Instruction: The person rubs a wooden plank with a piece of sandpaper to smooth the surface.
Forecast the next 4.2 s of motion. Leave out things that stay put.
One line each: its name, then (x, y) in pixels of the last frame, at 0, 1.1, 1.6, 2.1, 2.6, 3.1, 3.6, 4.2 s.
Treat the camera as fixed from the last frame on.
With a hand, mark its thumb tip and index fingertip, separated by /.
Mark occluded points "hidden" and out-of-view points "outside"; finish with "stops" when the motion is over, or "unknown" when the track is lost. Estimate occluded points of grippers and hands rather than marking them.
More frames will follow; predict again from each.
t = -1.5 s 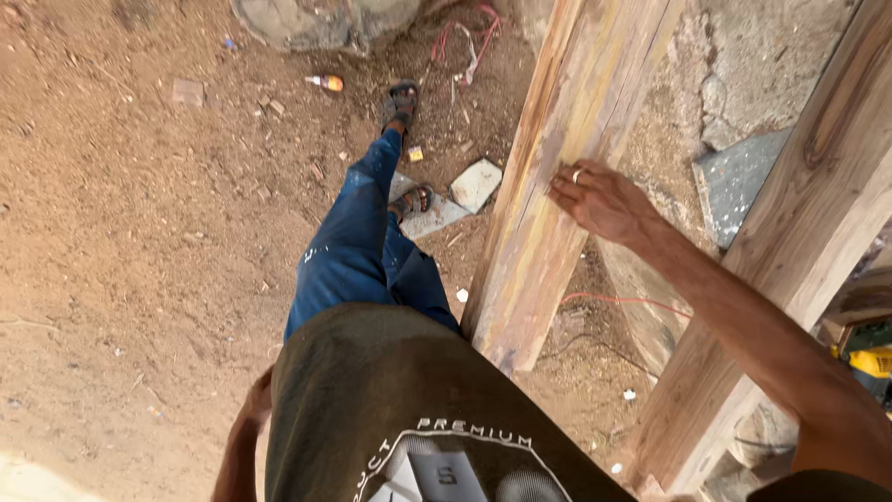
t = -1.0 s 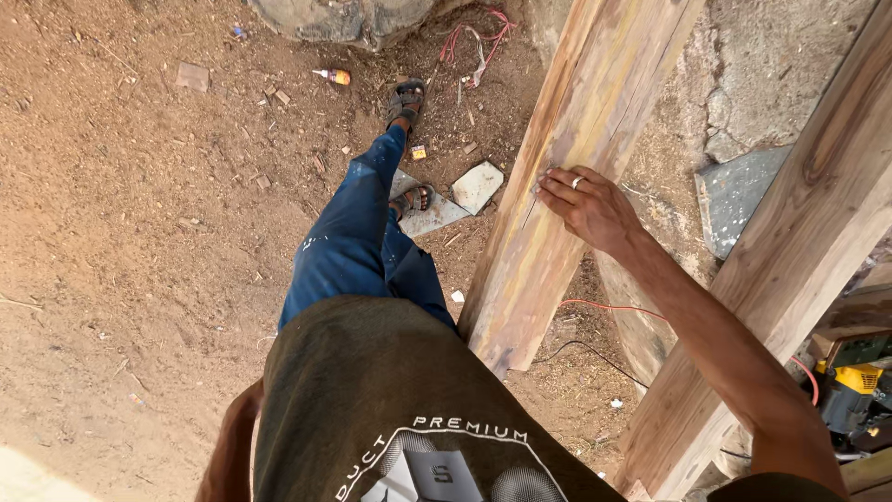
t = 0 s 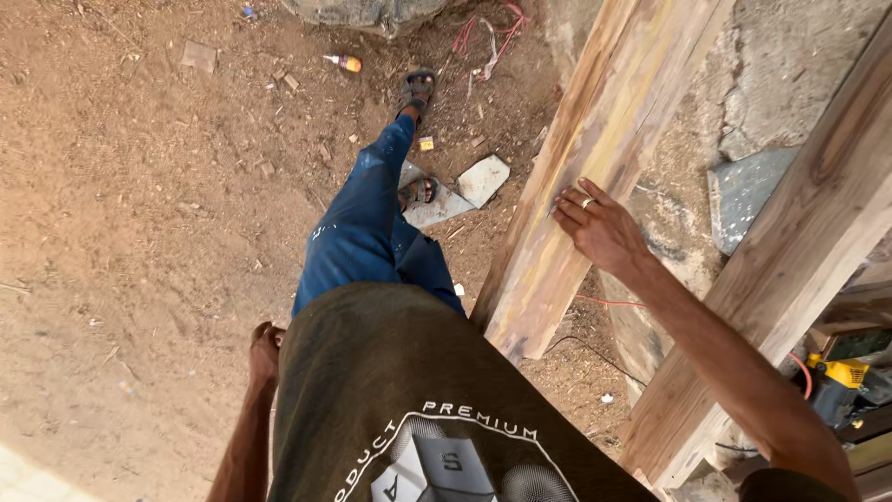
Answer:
small flat grey scraper-like sanding piece: (555, 206) (598, 122) (548, 204) (537, 251) (531, 283) (566, 250) (558, 273) (581, 203)
left hand: (294, 326)/(286, 325) (293, 327)/(290, 323) (311, 286)/(303, 278) (295, 294)/(291, 288) (284, 252)/(288, 249) (327, 179)/(324, 180) outside outside
right hand: (583, 229)/(560, 205) (614, 143)/(600, 125) (568, 223)/(552, 204) (553, 255)/(535, 242) (534, 284)/(534, 275) (578, 262)/(580, 258) (569, 288)/(565, 281) (544, 189)/(583, 198)

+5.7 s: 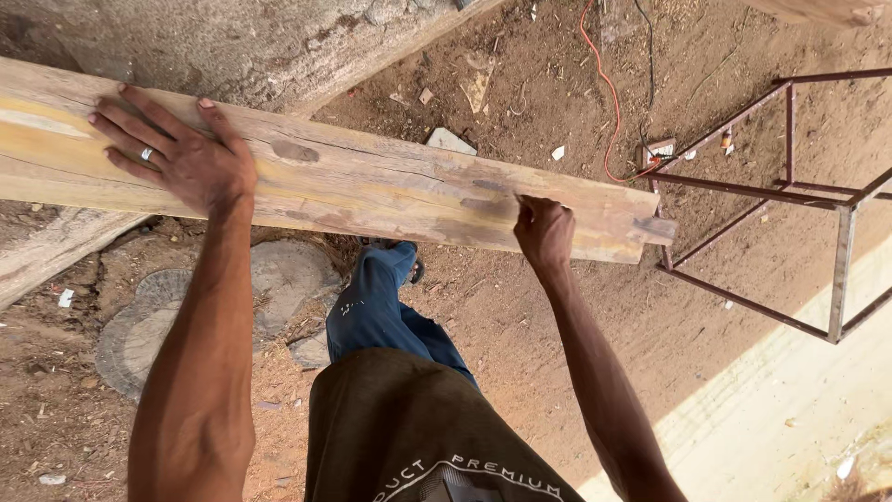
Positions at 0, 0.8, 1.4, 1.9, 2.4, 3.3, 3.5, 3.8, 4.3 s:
small flat grey scraper-like sanding piece: (520, 199) (467, 236) (523, 213) (443, 173) (441, 166) (406, 192) (412, 205) (499, 126) outside
right hand: (524, 207)/(518, 212) (473, 242)/(473, 244) (529, 216)/(525, 210) (445, 196)/(441, 174) (452, 188)/(440, 175) (424, 202)/(405, 187) (418, 207)/(408, 197) (510, 128)/(506, 126) outside

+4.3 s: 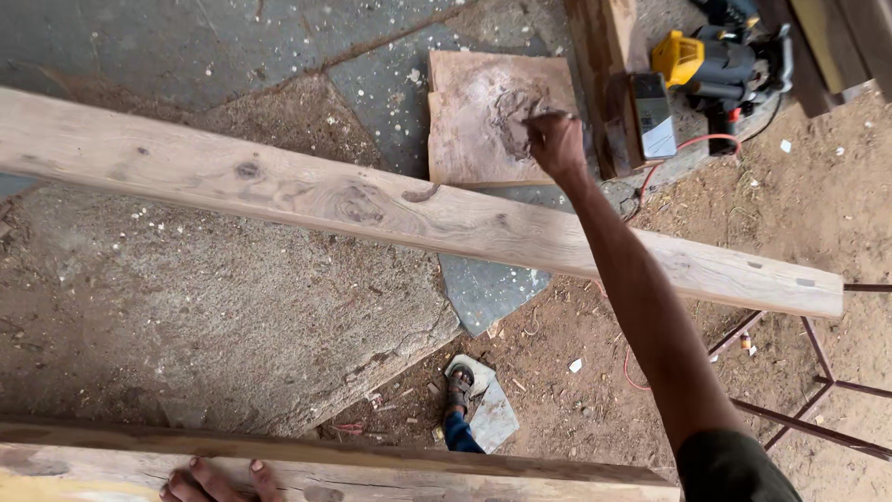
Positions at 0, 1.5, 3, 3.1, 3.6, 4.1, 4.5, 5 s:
small flat grey scraper-like sanding piece: (532, 121) outside outside outside (465, 495) (422, 494) outside (322, 493)
left hand: (253, 460)/(192, 461) (118, 466)/(47, 465) (121, 462)/(53, 456) (117, 461)/(53, 452) (119, 458)/(56, 451) (118, 461)/(55, 459) (115, 461)/(53, 457) (127, 456)/(58, 452)
right hand: (535, 122)/(525, 118) outside outside outside outside/(461, 496) outside/(421, 498) outside outside/(324, 488)

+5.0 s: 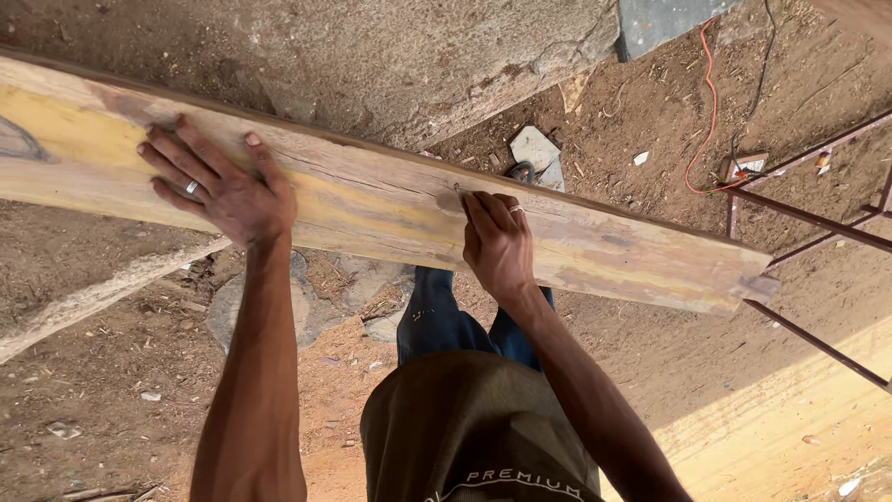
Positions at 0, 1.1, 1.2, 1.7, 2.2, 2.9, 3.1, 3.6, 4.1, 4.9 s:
small flat grey scraper-like sanding piece: (464, 198) (510, 206) (512, 226) (536, 210) (554, 212) (466, 185) (443, 182) (577, 210) (547, 216) (551, 208)
right hand: (473, 216)/(468, 193) (508, 235)/(504, 208) (506, 248)/(497, 222) (537, 246)/(533, 218) (556, 218)/(547, 235) (460, 202)/(464, 188) (437, 203)/(439, 188) (569, 226)/(569, 208) (550, 245)/(552, 218) (548, 220)/(550, 207)

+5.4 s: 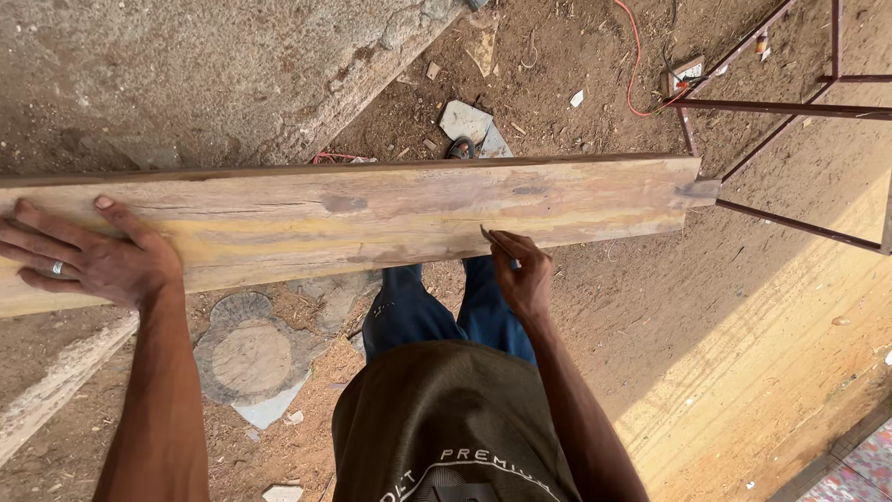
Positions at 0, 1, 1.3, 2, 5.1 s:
small flat grey scraper-like sanding piece: (492, 237) (536, 283) (492, 231) (441, 213) (540, 274)
left hand: (103, 204)/(23, 213) (97, 187)/(14, 193) (98, 191)/(10, 200) (102, 186)/(15, 191) unknown
right hand: (496, 245)/(494, 231) (541, 283)/(535, 289) (500, 245)/(495, 229) (448, 236)/(443, 211) (542, 274)/(535, 274)

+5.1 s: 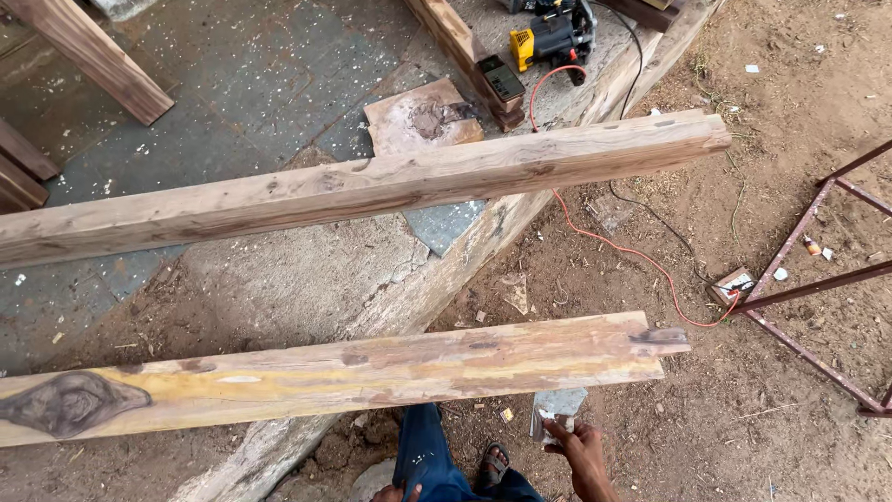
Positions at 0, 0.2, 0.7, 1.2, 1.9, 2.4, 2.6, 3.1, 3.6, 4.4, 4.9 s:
small flat grey scraper-like sanding piece: (552, 424) (542, 408) (486, 429) (417, 372) (448, 375) (413, 370) (408, 372) (455, 355) (400, 387) (396, 384) (365, 396)
right hand: (552, 421)/(549, 426) (542, 412)/(539, 410) (491, 427)/(487, 432) (423, 388)/(415, 375) (447, 378)/(450, 379) (415, 374)/(409, 369) (416, 378)/(410, 370) (452, 359)/(454, 364) (406, 381)/(408, 385) (402, 403)/(396, 392) (372, 411)/(366, 395)

